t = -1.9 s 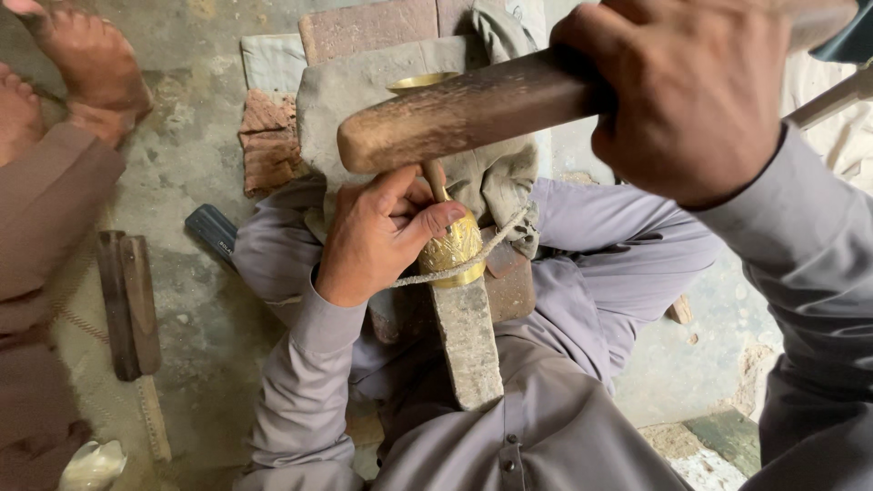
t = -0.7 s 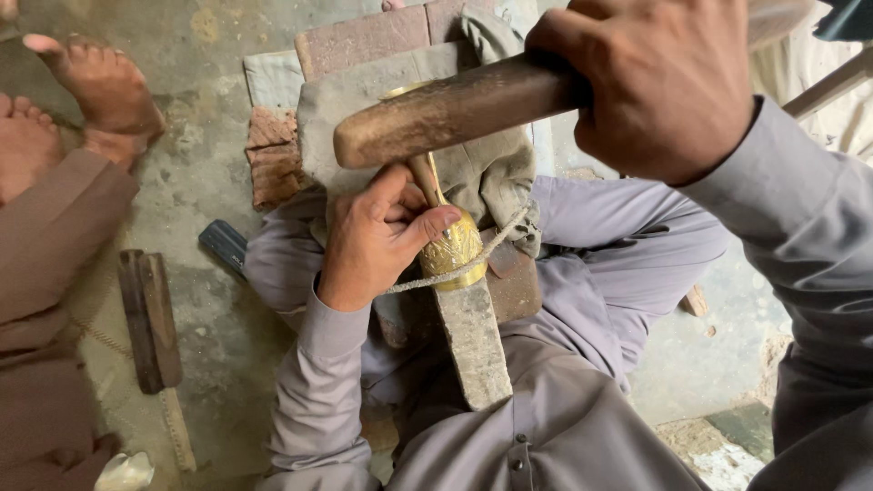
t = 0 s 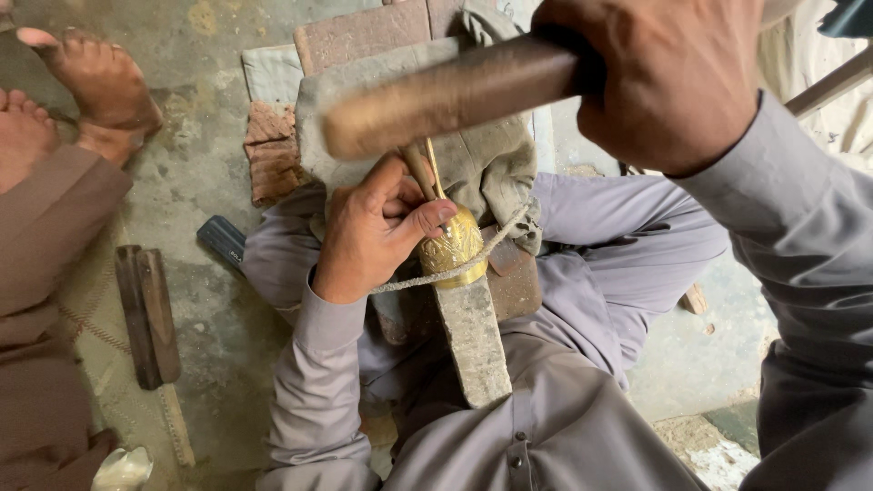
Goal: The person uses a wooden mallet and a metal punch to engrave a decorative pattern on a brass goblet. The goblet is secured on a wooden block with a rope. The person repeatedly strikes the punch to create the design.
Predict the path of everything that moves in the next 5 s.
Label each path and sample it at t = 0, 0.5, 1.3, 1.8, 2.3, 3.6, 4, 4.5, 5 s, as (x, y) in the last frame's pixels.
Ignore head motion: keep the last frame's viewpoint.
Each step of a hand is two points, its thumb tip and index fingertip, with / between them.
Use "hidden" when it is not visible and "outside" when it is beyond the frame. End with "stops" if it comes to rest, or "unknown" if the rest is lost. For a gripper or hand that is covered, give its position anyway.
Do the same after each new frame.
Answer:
wooden mallet: (552, 71) (555, 72) (563, 86) (618, 91) (656, 48) (599, 101) (643, 151) (601, 257) (648, 267)
metal punch: (424, 179) (428, 183) (426, 182) (417, 168) (441, 168) (434, 184) (394, 170) (376, 159) (459, 88)
brass goblet: (452, 240) (452, 240) (452, 240) (452, 240) (452, 240) (452, 240) (452, 240) (452, 240) (442, 217)
left hand: (453, 200)/(429, 188) (456, 209)/(431, 192) (454, 211)/(432, 197) (446, 186)/(421, 167) (471, 192)/(435, 187) (460, 205)/(438, 200) (426, 184)/(406, 160) (415, 175)/(391, 154) (459, 75)/(436, 66)
right hand: (592, 55)/(552, 29) (598, 61)/(564, 33) (595, 70)/(560, 44) (656, 103)/(625, 59) (652, 94)/(631, 55) (629, 97)/(610, 66) (673, 163)/(667, 126) (622, 232)/(610, 208) (623, 294)/(656, 277)

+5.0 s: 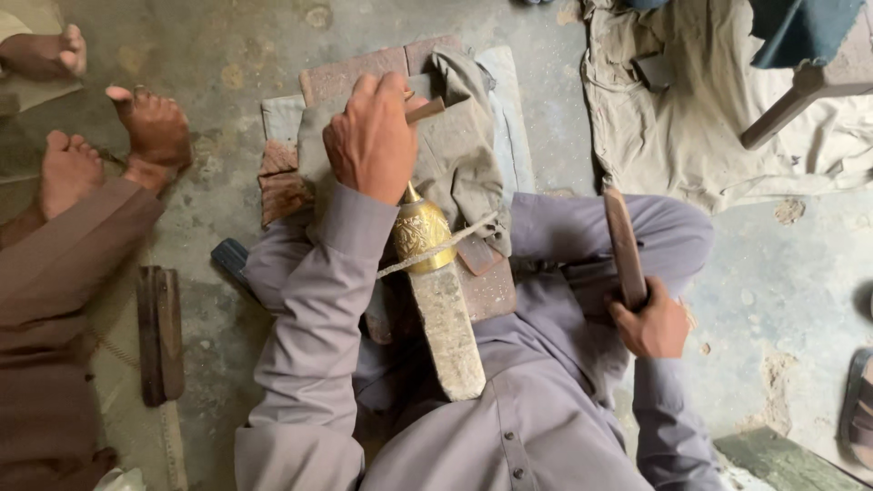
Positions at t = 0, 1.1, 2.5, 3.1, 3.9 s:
wooden mallet: (629, 266) (640, 271) (556, 332) (554, 314) (552, 298)
metal punch: (420, 112) (350, 143) (403, 337) (408, 300) (349, 273)
rope: (430, 252) (430, 252) (329, 306) (421, 270) (436, 281)
left hand: (418, 101)/(400, 97) (377, 135)/(350, 140) (414, 305)/(412, 292) (418, 279)/(411, 264) (370, 276)/(359, 272)
right hand: (612, 298)/(642, 278) (620, 302)/(646, 286) (424, 226)/(421, 199) (420, 239)/(451, 188) (547, 325)/(569, 298)

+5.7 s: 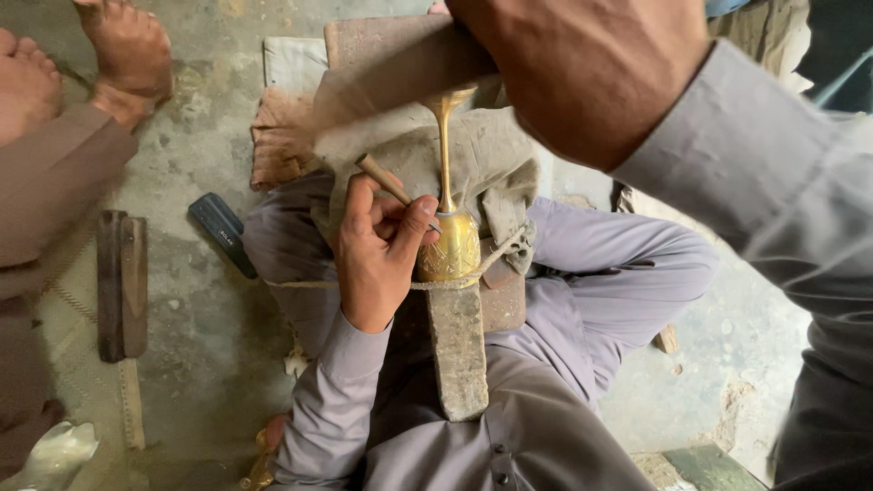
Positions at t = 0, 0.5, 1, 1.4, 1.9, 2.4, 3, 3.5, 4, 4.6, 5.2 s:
wooden mallet: hidden hidden (500, 32) (546, 59) (600, 83) (685, 213) (655, 253) (646, 237) (625, 251) (607, 253) (635, 236)
metal punch: (397, 192) (400, 186) (407, 190) (419, 193) (437, 197) (394, 169) (531, 179) (549, 191) (546, 192) (548, 192) (551, 198)
left hand: (429, 196)/(403, 189) (434, 198)/(410, 187) (443, 203)/(415, 195) (452, 210)/(425, 200) (463, 221)/(436, 204) (428, 186)/(403, 163) (524, 210)/(520, 177) (528, 219)/(519, 201) (525, 194)/(515, 198) (525, 198)/(515, 199) (532, 215)/(529, 201)

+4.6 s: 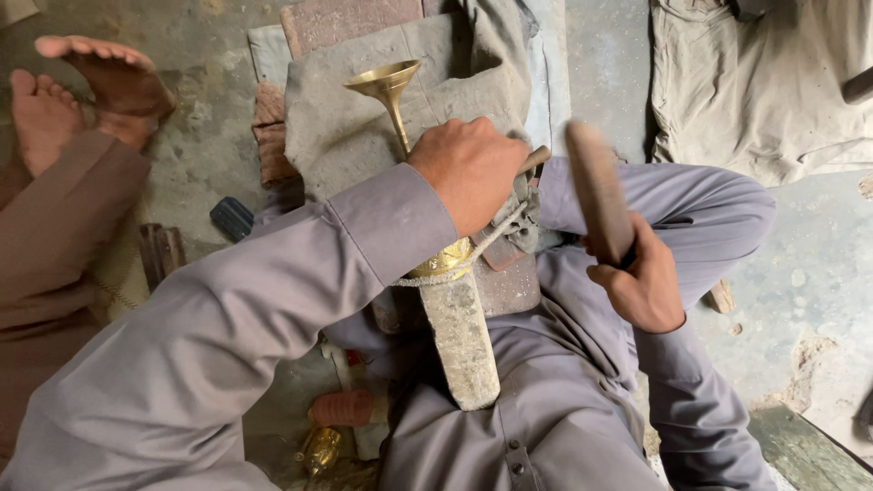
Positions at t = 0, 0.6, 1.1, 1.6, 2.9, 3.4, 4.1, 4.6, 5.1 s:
wooden mallet: (607, 221) (638, 200) (647, 204) (670, 197) (674, 200) (720, 189) (782, 205) (813, 220) (830, 228)
metal punch: (532, 160) (533, 167) (535, 168) (541, 171) (554, 180) (558, 182) (572, 195) (555, 208) (540, 215)
left hand: (507, 170)/(498, 171) (513, 188)/(510, 172) (520, 183)/(513, 172) (528, 190)/(522, 175) (525, 189)/(523, 182) (525, 189)/(536, 178) (524, 181)/(580, 177) (525, 186)/(574, 186) (501, 185)/(561, 197)
right hand: (596, 269)/(601, 225) (605, 257)/(620, 214) (611, 258)/(630, 217) (615, 255)/(641, 209) (658, 246)/(687, 196) (676, 240)/(719, 189) (680, 238)/(731, 197) (719, 229)/(745, 206) (700, 230)/(754, 202)

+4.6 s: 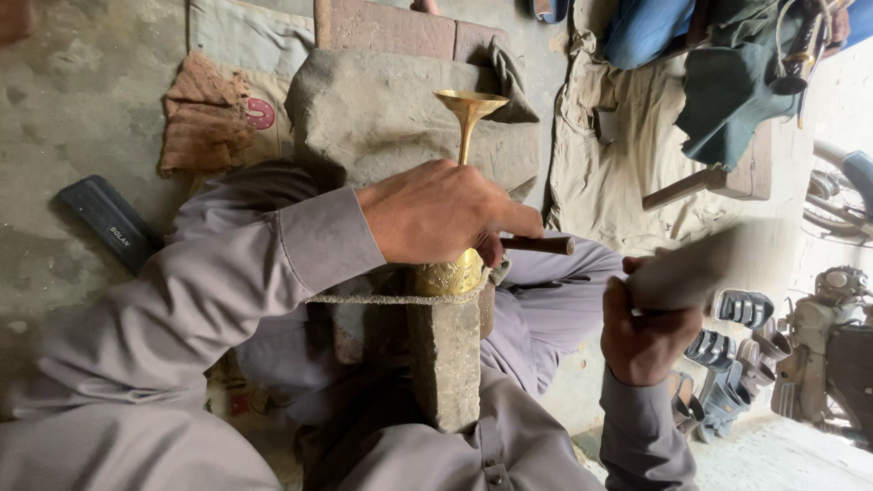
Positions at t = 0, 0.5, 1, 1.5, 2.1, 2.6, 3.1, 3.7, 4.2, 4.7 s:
wooden mallet: (682, 277) (702, 282) (684, 294) (641, 255) (636, 196) (584, 137) (558, 69) (549, 65) (541, 62) (618, 155)
metal punch: (525, 244) (513, 248) (492, 244) (404, 163) (451, 176) (431, 179) (398, 170) (390, 170) (389, 170) (443, 174)
left hand: (500, 221)/(544, 228) (476, 215)/(536, 235) (475, 223)/(507, 233) (429, 191)/(403, 172) (450, 202)/(447, 165) (442, 204)/(421, 174) (423, 191)/(393, 176) (427, 175)/(390, 169) (422, 184)/(383, 181) (456, 206)/(436, 172)
right hand: (621, 278)/(642, 262) (619, 277)/(657, 259) (629, 280)/(656, 262) (599, 281)/(628, 251) (612, 232)/(640, 192) (609, 140)/(602, 98) (593, 77)/(572, 49) unknown

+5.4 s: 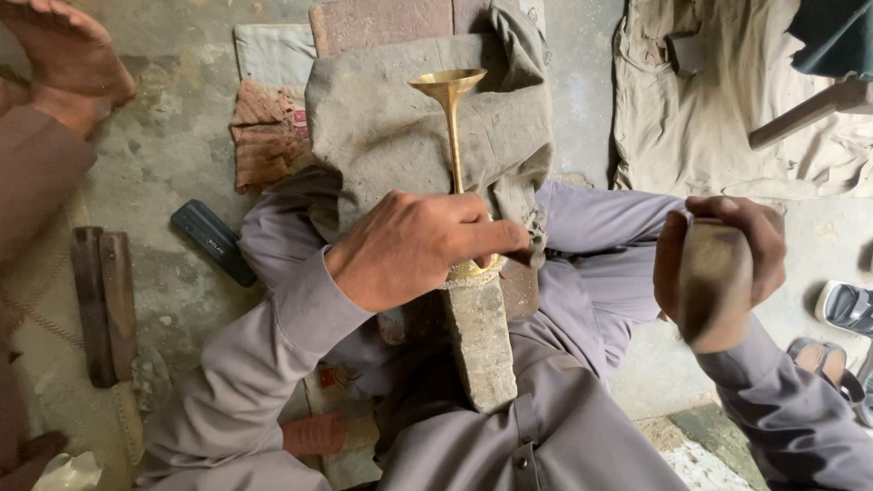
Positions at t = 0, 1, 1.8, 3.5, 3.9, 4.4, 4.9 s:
wooden mallet: (713, 280) (707, 172) (535, 33) (575, 34) (595, 73) (643, 97) (670, 185)
metal punch: (518, 243) (456, 178) (409, 183) (423, 179) (433, 179) (463, 181) (514, 207)
left hand: (487, 234)/(517, 239) (471, 215)/(445, 187) (443, 200)/(416, 202) (453, 195)/(420, 197) (461, 197)/(432, 197) (485, 211)/(456, 194) (493, 225)/(515, 197)
right hand: (670, 217)/(711, 202) (713, 181)/(731, 142) (611, 35)/(560, 3) (639, 42)/(623, 27) (653, 68)/(621, 46) (671, 111)/(644, 71) (681, 205)/(689, 163)

